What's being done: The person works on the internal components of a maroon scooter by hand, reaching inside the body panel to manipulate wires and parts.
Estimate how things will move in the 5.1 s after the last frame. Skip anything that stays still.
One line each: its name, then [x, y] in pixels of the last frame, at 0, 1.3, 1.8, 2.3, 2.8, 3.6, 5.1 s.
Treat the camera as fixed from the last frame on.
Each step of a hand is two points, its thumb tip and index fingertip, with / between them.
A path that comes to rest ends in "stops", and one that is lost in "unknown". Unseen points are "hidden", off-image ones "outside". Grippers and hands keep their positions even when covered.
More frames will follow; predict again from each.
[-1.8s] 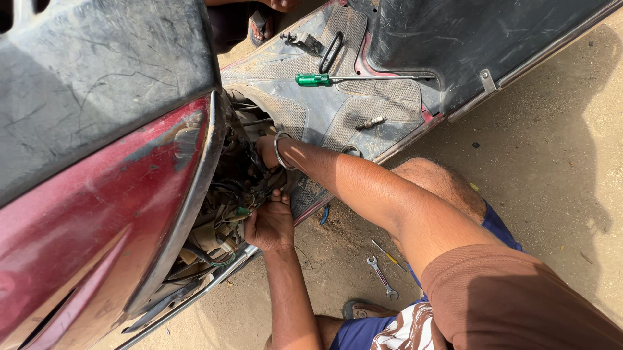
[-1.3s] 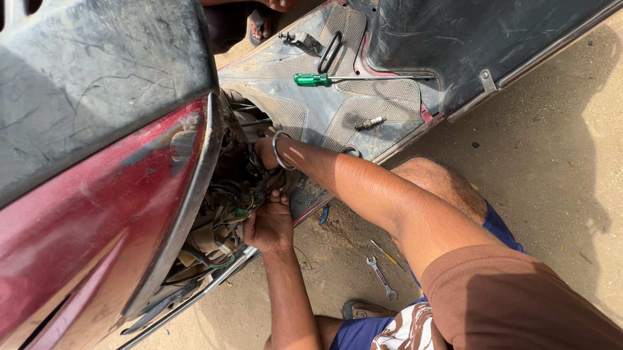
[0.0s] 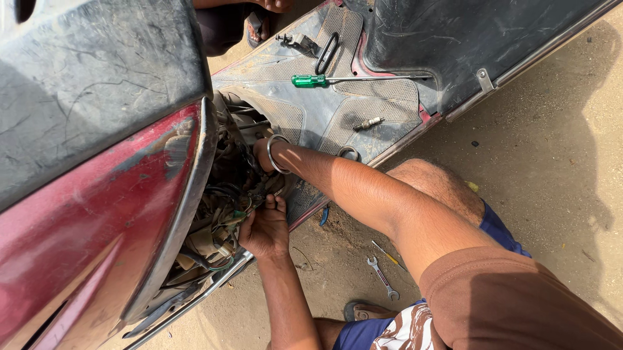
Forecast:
right hand: [280, 161]/[282, 157] [282, 163]/[283, 161] [283, 162]/[282, 160] [279, 163]/[280, 160] [255, 165]/[257, 172] [265, 143]/[261, 157] [271, 158]/[273, 161]

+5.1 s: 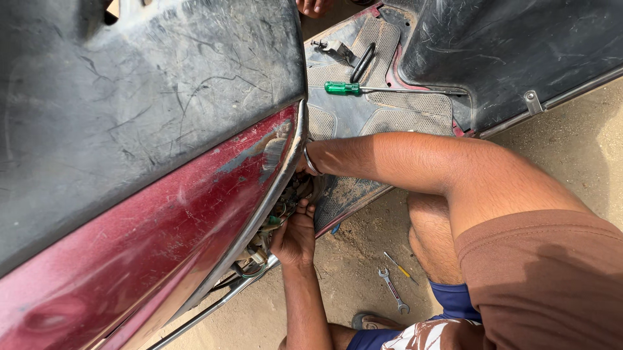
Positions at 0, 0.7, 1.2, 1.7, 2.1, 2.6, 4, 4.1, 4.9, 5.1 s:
green-handled screwdriver: [358, 89] [358, 89] [358, 89] [358, 89] [358, 89] [358, 89] [341, 100] [344, 101] hidden hidden
left hand: [284, 219]/[278, 194] [284, 215]/[280, 189] [283, 217]/[279, 190] [283, 216]/[280, 189] [283, 216]/[280, 188] [281, 216]/[277, 192] [286, 221]/[280, 195] [285, 221]/[280, 196] [269, 223]/[269, 199] [269, 223]/[267, 198]
right hand: [285, 161]/[286, 163] [286, 161]/[283, 159] [290, 162]/[282, 158] [292, 164]/[281, 158] [294, 166]/[277, 158] [285, 167]/[273, 162] [345, 101]/[346, 93] [345, 94]/[347, 87] [195, 142]/[191, 136] [195, 137]/[191, 130]

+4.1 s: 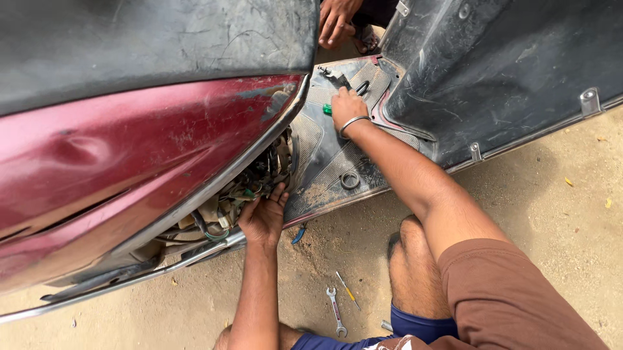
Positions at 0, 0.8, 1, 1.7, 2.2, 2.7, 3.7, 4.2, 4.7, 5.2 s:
left hand: [256, 197]/[257, 178] [241, 196]/[246, 178] [241, 196]/[245, 177] [247, 191]/[252, 173] [246, 190]/[249, 175] [246, 191]/[247, 177] [247, 185]/[248, 171] [249, 186]/[249, 170] [248, 188]/[246, 175] [249, 192]/[249, 176]
right hand: [332, 110]/[335, 104] [194, 112]/[191, 107] [195, 109]/[193, 104] [209, 121]/[207, 115] [221, 128]/[218, 124] [229, 106]/[226, 103] [240, 81]/[238, 78] [237, 98]/[236, 93] [239, 99]/[239, 95] [230, 120]/[230, 114]

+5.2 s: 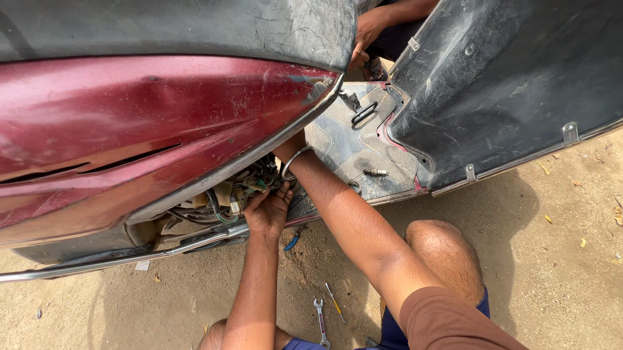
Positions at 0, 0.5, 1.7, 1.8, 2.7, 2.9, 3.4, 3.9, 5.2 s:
green-handled screwdriver: hidden hidden [348, 134] [347, 132] [370, 124] [370, 124] [370, 124] [370, 124] [352, 122]
left hand: [267, 188]/[267, 175] [267, 187]/[266, 172] [271, 186]/[270, 176] [272, 185]/[271, 175] [274, 180]/[275, 167] [276, 179]/[277, 164] [278, 176]/[280, 161] [273, 180]/[276, 170] [267, 186]/[268, 176]
right hand: [260, 121]/[260, 116] [254, 130]/[255, 125] [344, 137]/[349, 130] [339, 137]/[343, 130] [291, 163]/[279, 152] [291, 163]/[280, 153] [295, 159]/[284, 153] [290, 165]/[278, 157] [350, 130]/[352, 126]

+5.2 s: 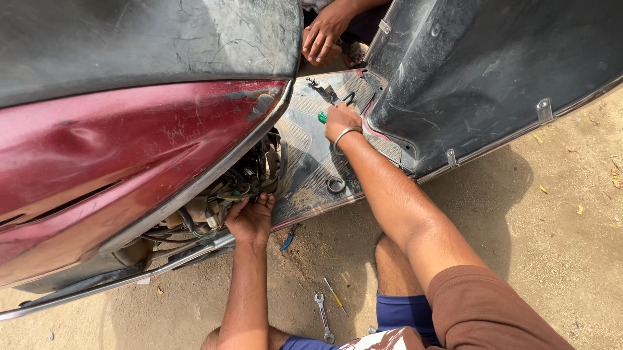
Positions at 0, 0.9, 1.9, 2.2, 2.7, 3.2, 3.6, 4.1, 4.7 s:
left hand: [246, 196]/[246, 185] [249, 196]/[251, 185] [254, 194]/[257, 179] [254, 193]/[258, 179] [257, 195]/[257, 176] [256, 197]/[256, 178] [252, 197]/[254, 179] [251, 198]/[247, 190] [246, 196]/[241, 185]
right hand: [327, 125]/[330, 120] [204, 147]/[196, 141] [212, 146]/[207, 141] [213, 148]/[208, 143] [213, 149]/[209, 145] [214, 145]/[210, 141] [210, 140]/[207, 136] [215, 133]/[210, 130] [222, 133]/[216, 131]

